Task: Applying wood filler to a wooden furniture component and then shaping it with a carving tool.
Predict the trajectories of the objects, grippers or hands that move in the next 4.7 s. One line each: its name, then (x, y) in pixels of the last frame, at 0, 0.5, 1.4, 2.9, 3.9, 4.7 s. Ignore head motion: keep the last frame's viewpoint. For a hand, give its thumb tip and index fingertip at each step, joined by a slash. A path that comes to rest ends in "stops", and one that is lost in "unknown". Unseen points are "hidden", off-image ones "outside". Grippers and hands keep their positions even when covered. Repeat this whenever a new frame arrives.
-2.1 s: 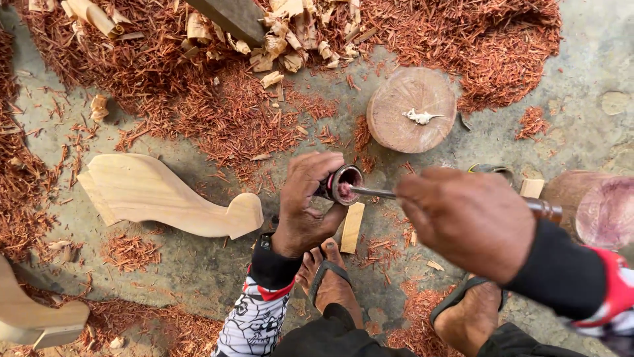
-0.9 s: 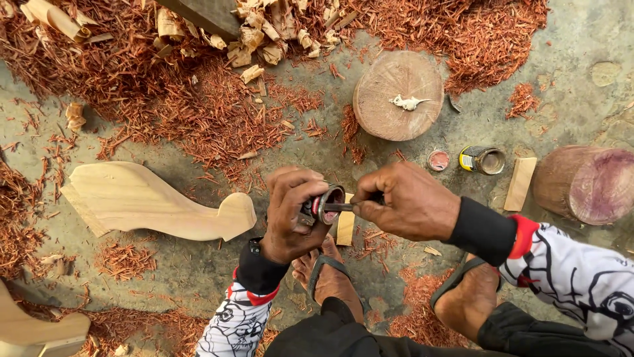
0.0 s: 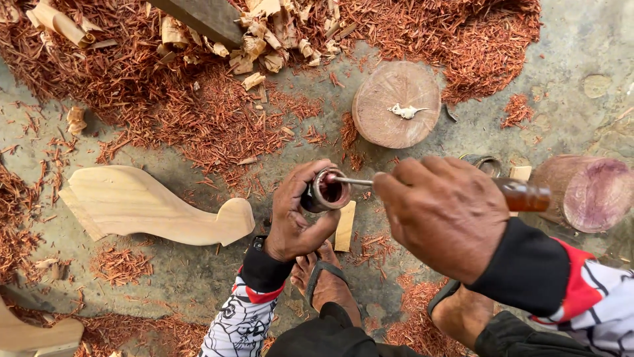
small blue can of pink filler: (326, 190) (329, 208) (333, 224) (317, 209) (296, 218) (290, 189)
chisel with brown wooden handle: (446, 189) (458, 209) (440, 209) (420, 228) (335, 237) (350, 225)
left hand: (333, 207)/(324, 164) (320, 235)/(342, 181) (349, 234)/(349, 201) (325, 192)/(312, 188) (313, 190)/(291, 203) (322, 169)/(275, 177)
right hand: (391, 200)/(394, 193) (398, 240)/(392, 226) (380, 247)/(373, 228) (358, 230)/(360, 213) (331, 240)/(336, 245) (346, 230)/(341, 229)

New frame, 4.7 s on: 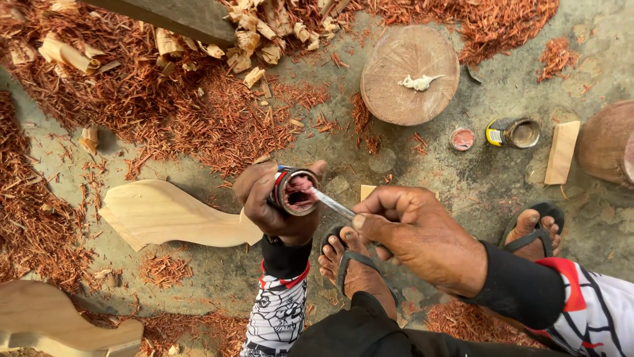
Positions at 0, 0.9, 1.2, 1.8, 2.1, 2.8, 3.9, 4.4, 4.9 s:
small blue can of pink filler: (294, 190) (324, 188) (319, 187) (322, 218) (319, 229) (318, 225) (393, 167) (392, 165) (393, 161)
chisel with brown wooden handle: (362, 220) (476, 195) (455, 187) (446, 184) (443, 194) (454, 201) (488, 97) (505, 75) (514, 67)
left hand: (327, 165)/(274, 181) (350, 186)/(311, 167) (347, 187)/(309, 167) (332, 249)/(326, 189) (308, 267)/(326, 201) (304, 264)/(328, 198) (398, 182)/(390, 148) (392, 176)/(387, 148) (422, 187)/(401, 158)
right hand: (358, 226)/(353, 225) (396, 203)/(400, 195) (378, 201)/(376, 182) (390, 229)/(375, 208) (399, 246)/(385, 224) (403, 241)/(377, 203) (487, 107)/(475, 96) (482, 87)/(464, 77) (487, 76)/(476, 72)

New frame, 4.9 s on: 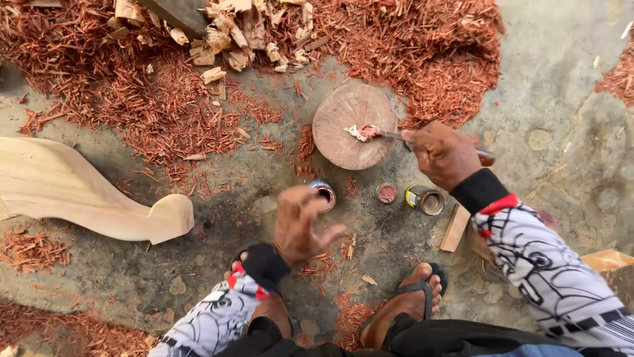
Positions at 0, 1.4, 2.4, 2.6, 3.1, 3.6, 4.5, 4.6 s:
chisel with brown wooden handle: (434, 146) (436, 153) (437, 142) (443, 151) (399, 170) (414, 168) (407, 163) (403, 168)
small round can lid: (386, 193) (332, 201) hidden hidden hidden hidden (326, 196) (326, 196)
left hand: (340, 225)/(327, 194) (325, 217)/(327, 202) (376, 201)/(373, 155) (379, 208)/(370, 151) (372, 193)/(360, 144) (371, 194)/(355, 140) (361, 169)/(327, 96) (361, 168)/(326, 96)
right hand: (414, 146)/(406, 139) (412, 148)/(405, 140) (414, 146)/(407, 141) (417, 147)/(411, 132) (383, 161)/(382, 161) (406, 164)/(409, 165) (397, 167)/(400, 163) (393, 163)/(393, 156)

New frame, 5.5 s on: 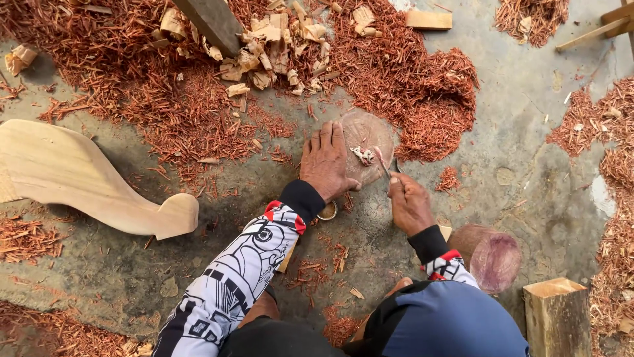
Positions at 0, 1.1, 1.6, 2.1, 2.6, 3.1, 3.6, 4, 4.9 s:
chisel with brown wooden handle: (394, 183) (397, 191) (406, 187) (411, 184) (393, 186) (403, 173) (406, 175) (391, 191) (398, 182)
right hand: (392, 182)/(389, 177) (391, 188)/(394, 197) (398, 183)/(403, 190) (400, 181)/(405, 186) (382, 178)/(386, 184) (387, 168)/(395, 176) (393, 173)/(406, 172) (380, 180)/(386, 188) (385, 174)/(394, 186)

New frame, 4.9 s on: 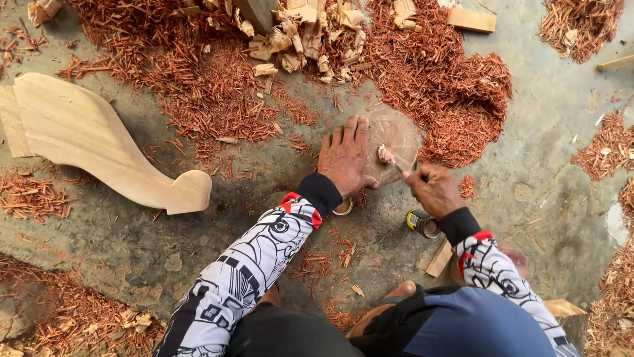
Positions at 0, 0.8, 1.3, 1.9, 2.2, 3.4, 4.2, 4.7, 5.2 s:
chisel with brown wooden handle: (418, 185) (428, 173) (415, 189) (410, 204) (436, 181) (432, 187) (439, 183) (432, 178) (423, 191)
right hand: (405, 175)/(413, 189) (411, 171)/(420, 178) (402, 181)/(408, 188) (400, 185)/(400, 196) (412, 175)/(421, 180) (418, 179)/(428, 193) (415, 178)/(420, 178) (407, 170)/(415, 172) (414, 182)/(417, 194)

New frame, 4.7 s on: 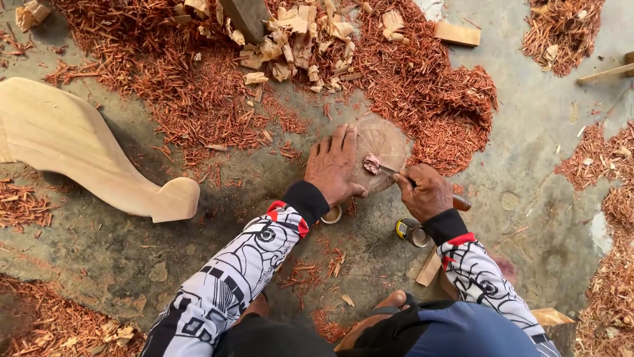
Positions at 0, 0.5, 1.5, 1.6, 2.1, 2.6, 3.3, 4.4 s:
chisel with brown wooden handle: (421, 185) (413, 198) (422, 198) (433, 191) (420, 184) (417, 198) (420, 181) (473, 188)
curved pale wooden furniture leg: (84, 148) (84, 148) (84, 148) (84, 148) (84, 148) (84, 148) (69, 205) outside
left hand: (365, 195)/(351, 126) (366, 196)/(351, 125) (364, 195)/(350, 125) (364, 195)/(350, 125) (364, 197)/(348, 125) (334, 167)/(308, 116) (111, 195)/outside (302, 356)/(288, 353)
right hand: (397, 178)/(405, 179) (403, 190)/(407, 201) (397, 188)/(404, 190) (406, 183)/(415, 187) (394, 182)/(403, 183) (412, 194)/(418, 201) (408, 179)/(409, 184) (449, 163)/(452, 186)

